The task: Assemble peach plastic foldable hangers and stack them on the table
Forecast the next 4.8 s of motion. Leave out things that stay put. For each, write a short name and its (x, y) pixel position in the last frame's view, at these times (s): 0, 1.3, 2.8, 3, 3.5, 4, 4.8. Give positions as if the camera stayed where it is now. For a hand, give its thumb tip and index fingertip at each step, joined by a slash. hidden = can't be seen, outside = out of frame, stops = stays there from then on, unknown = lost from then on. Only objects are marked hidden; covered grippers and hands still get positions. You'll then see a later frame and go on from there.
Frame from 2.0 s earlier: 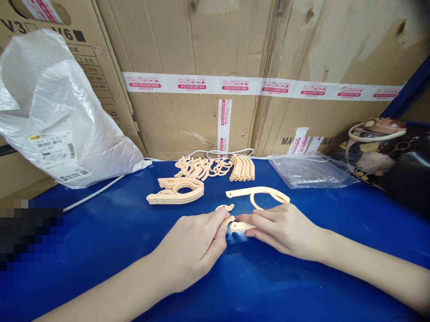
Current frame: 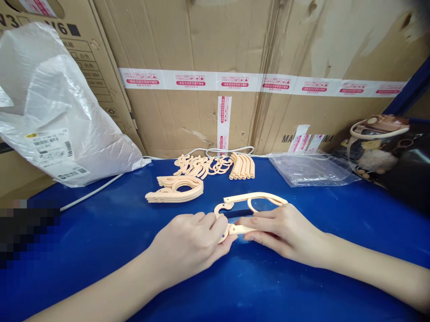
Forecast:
peach foldable hanger: (259, 210) (250, 209) (248, 216) (250, 216) (251, 216) (253, 218) (249, 219)
small peach hanger clip: (222, 213) (220, 215) (223, 217) (226, 219) (229, 221) (231, 232) (222, 210)
left hand: (234, 233)/(219, 233) (226, 229)/(224, 225) (224, 225)/(227, 218) (221, 226)/(234, 220) (215, 229)/(241, 227) (203, 239)/(244, 238) (231, 259)/(243, 249)
right hand: (249, 235)/(234, 231) (256, 198)/(253, 201) (254, 203)/(244, 202) (254, 202)/(245, 201) (254, 200)/(247, 197) (253, 199)/(248, 197) (251, 204)/(244, 202)

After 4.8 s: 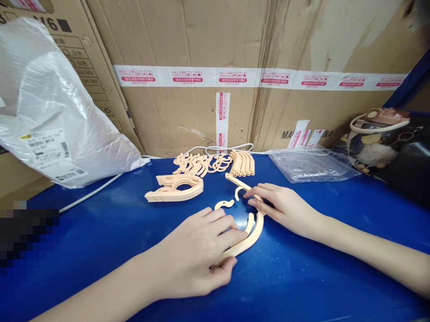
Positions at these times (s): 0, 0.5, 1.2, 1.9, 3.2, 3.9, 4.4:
peach foldable hanger: (250, 216) (246, 215) (253, 254) (248, 262) (215, 217) (212, 219) (211, 209)
small peach hanger clip: (225, 206) (225, 206) (225, 206) (255, 188) (260, 225) (262, 205) (254, 201)
left hand: (233, 256)/(245, 246) (230, 248)/(246, 245) (234, 267)/(258, 266) (245, 249)/(232, 233) (214, 210)/(219, 209) (240, 240)/(240, 225) (236, 223)/(230, 229)
right hand: (252, 201)/(245, 199) (252, 204)/(248, 203) (245, 216)/(228, 210) (270, 176)/(280, 176) (250, 224)/(244, 225) (255, 208)/(251, 202) (255, 201)/(252, 207)

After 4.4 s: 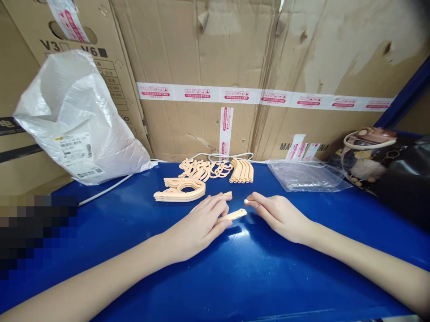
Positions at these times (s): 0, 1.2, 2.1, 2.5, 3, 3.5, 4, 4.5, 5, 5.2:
small peach hanger clip: (249, 203) (249, 211) (248, 216) (253, 211) (252, 212) (251, 214) (252, 217) (251, 219) (254, 219) (255, 220)
left hand: (232, 221)/(227, 227) (231, 223)/(236, 224) (231, 225)/(242, 221) (229, 222)/(239, 221) (231, 224)/(239, 222) (232, 228)/(237, 224) (232, 226)/(236, 226) (232, 226)/(235, 229) (233, 226)/(229, 236) (232, 226)/(229, 236)
right hand: (250, 204)/(247, 209) (246, 216)/(251, 223) (247, 221)/(249, 220) (244, 215)/(249, 219) (243, 217)/(254, 227) (241, 219)/(254, 228) (244, 219)/(253, 226) stops

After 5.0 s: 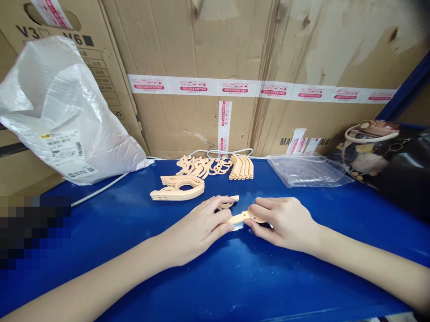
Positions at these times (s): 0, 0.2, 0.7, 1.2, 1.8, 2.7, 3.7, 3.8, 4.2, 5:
peach foldable hanger: (215, 213) (215, 213) (216, 214) (219, 221) (223, 225) (229, 228) (235, 231) (240, 234) (245, 228) (235, 209)
small peach hanger clip: (257, 218) (257, 219) (259, 222) (258, 227) (251, 217) (249, 232) (241, 229) (247, 233) (233, 234) (225, 216)
left hand: (234, 226)/(230, 237) (233, 226)/(230, 237) (233, 227)/(229, 239) (224, 226)/(232, 230) (227, 230)/(233, 219) (229, 223)/(234, 212) (219, 223)/(241, 213) (220, 226)/(244, 215) (234, 246)/(239, 209) (234, 232)/(234, 192)
right hand: (249, 220)/(256, 222) (247, 221)/(254, 223) (248, 222)/(254, 225) (255, 247)/(257, 238) (258, 226)/(254, 230) (263, 251)/(254, 245) (253, 214)/(248, 218) (253, 214)/(248, 216) (249, 211)/(244, 205) (250, 200)/(255, 212)

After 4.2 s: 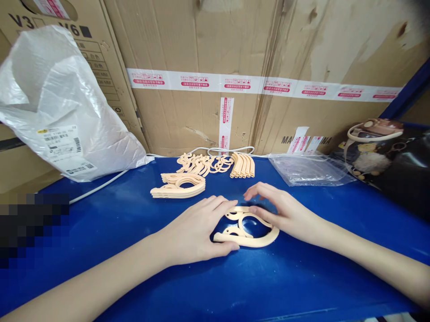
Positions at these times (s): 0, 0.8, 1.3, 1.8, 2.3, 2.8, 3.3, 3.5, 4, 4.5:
peach foldable hanger: (247, 226) (238, 206) (236, 208) (238, 211) (214, 178) (181, 179) stops
small peach hanger clip: (235, 232) (227, 214) (224, 216) (224, 219) hidden hidden hidden hidden hidden hidden
left hand: (236, 244)/(242, 207) (237, 230)/(236, 190) (236, 234)/(238, 190) (235, 235)/(240, 190) (214, 198)/(218, 164) (183, 189)/(183, 164) stops
right hand: (252, 208)/(247, 202) (253, 198)/(257, 210) (252, 201)/(258, 213) (253, 205)/(253, 211) (257, 191)/(246, 191) (248, 228)/(234, 203) stops

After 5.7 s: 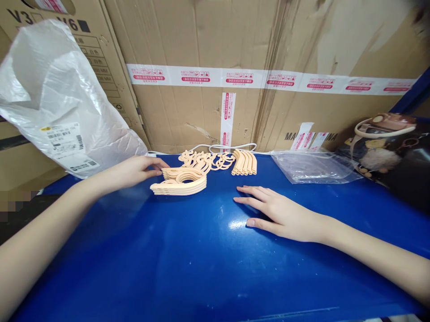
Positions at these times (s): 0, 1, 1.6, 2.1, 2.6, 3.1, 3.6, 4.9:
pair of curved peach hanger arms: (253, 162) (253, 162) (253, 162) (260, 156) (239, 219) (239, 227) (243, 231) (243, 230)
left hand: (170, 172)/(171, 173) (232, 242)/(228, 202) (233, 243)/(228, 203) (232, 240)/(232, 202) (227, 220)/(222, 219) (223, 233)/(210, 233) (224, 235)/(213, 231) (193, 153)/(180, 157)
right hand: (248, 225)/(235, 201) (247, 207)/(237, 189) (249, 158)/(252, 156) (256, 153)/(256, 154) (250, 228)/(238, 220) (245, 237)/(246, 228) (241, 174)/(242, 174) (222, 199)/(222, 200)

